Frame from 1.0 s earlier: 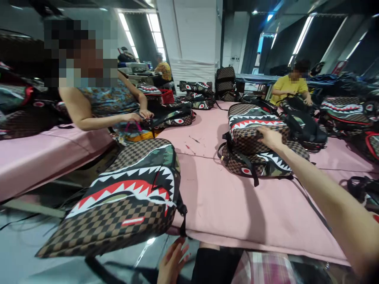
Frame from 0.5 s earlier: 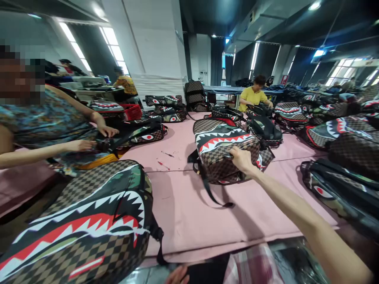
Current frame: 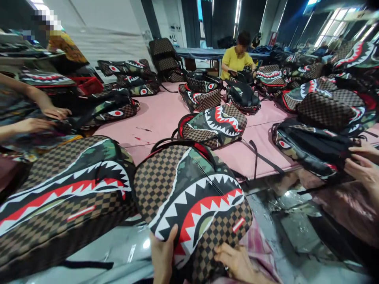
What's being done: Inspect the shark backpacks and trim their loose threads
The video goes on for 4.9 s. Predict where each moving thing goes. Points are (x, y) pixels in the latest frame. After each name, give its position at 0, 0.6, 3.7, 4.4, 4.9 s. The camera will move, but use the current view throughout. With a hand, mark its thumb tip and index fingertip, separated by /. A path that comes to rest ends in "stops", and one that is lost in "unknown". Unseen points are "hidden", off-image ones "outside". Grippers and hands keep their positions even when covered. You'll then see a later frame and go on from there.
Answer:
checkered shark backpack: (192, 207) (202, 210) (224, 208) (229, 207) (215, 220)
right hand: (220, 256)/(213, 256) (222, 198)/(215, 202) (242, 167)/(242, 169) (261, 149)/(260, 146) (268, 200)/(266, 197)

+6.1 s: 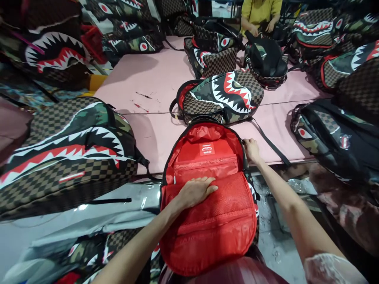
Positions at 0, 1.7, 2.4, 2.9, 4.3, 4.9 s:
small black thread snips: hidden hidden hidden hidden (261, 155) (274, 162)
right hand: (244, 145)/(244, 140) (223, 105)/(219, 100) (233, 128)/(229, 125) (233, 129)/(229, 128) (258, 155)/(258, 158) (249, 169)/(251, 168)

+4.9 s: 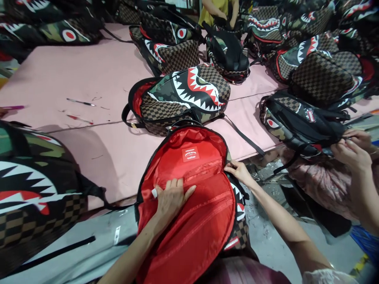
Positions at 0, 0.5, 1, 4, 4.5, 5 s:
checkered shark backpack: (191, 205) (197, 207) (189, 200) hidden hidden (181, 197)
small black thread snips: (249, 157) (260, 161) (242, 170) hidden hidden (198, 224)
left hand: (192, 185)/(184, 181) (217, 145)/(216, 151) (205, 122)/(208, 122) unknown
right hand: (227, 168)/(228, 168) (253, 159)/(254, 166) (239, 173)/(236, 171) unknown

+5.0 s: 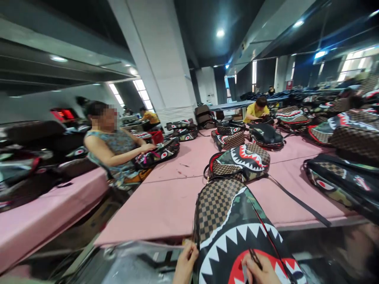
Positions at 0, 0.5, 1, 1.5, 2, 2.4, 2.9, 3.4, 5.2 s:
checkered shark backpack: (237, 237) (242, 246) (246, 252) (236, 257) (243, 260) (243, 255) (248, 258) (250, 258) (234, 208)
small black thread snips: (255, 259) (261, 227) (259, 256) (250, 270) outside outside hidden hidden hidden
left hand: (199, 246)/(197, 258) (249, 228)/(245, 233) (248, 246)/(259, 212) (241, 227)/(251, 209) outside/(237, 277) outside outside outside unknown
right hand: (245, 256)/(240, 268) (260, 234)/(249, 228) (259, 263)/(253, 259) (245, 283)/outside outside/(251, 283) outside outside outside (261, 246)/(250, 233)

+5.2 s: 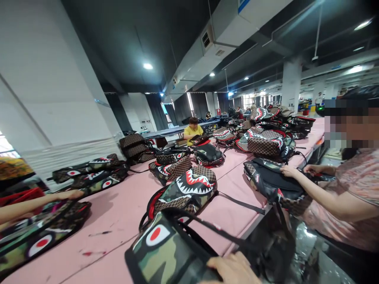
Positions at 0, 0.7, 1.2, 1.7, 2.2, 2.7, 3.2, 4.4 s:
checkered shark backpack: (178, 256) (181, 261) (182, 265) outside outside outside outside outside
small black thread snips: hidden hidden hidden hidden outside hidden hidden (210, 253)
right hand: (214, 282)/(200, 275) outside/(198, 280) outside outside outside outside outside (200, 263)/(196, 250)

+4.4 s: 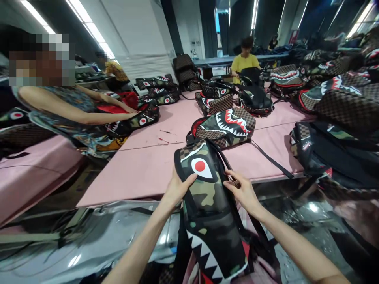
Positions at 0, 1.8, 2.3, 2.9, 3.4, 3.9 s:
checkered shark backpack: (212, 209) (202, 170) (215, 167) (196, 162) (188, 160) (184, 164)
small black thread snips: (235, 183) (242, 121) (255, 119) (247, 105) (243, 115) (224, 96)
right hand: (225, 184)/(224, 175) (225, 119)/(227, 125) (243, 120)/(242, 122) (237, 104)/(240, 110) (232, 113)/(236, 121) (210, 94)/(215, 107)

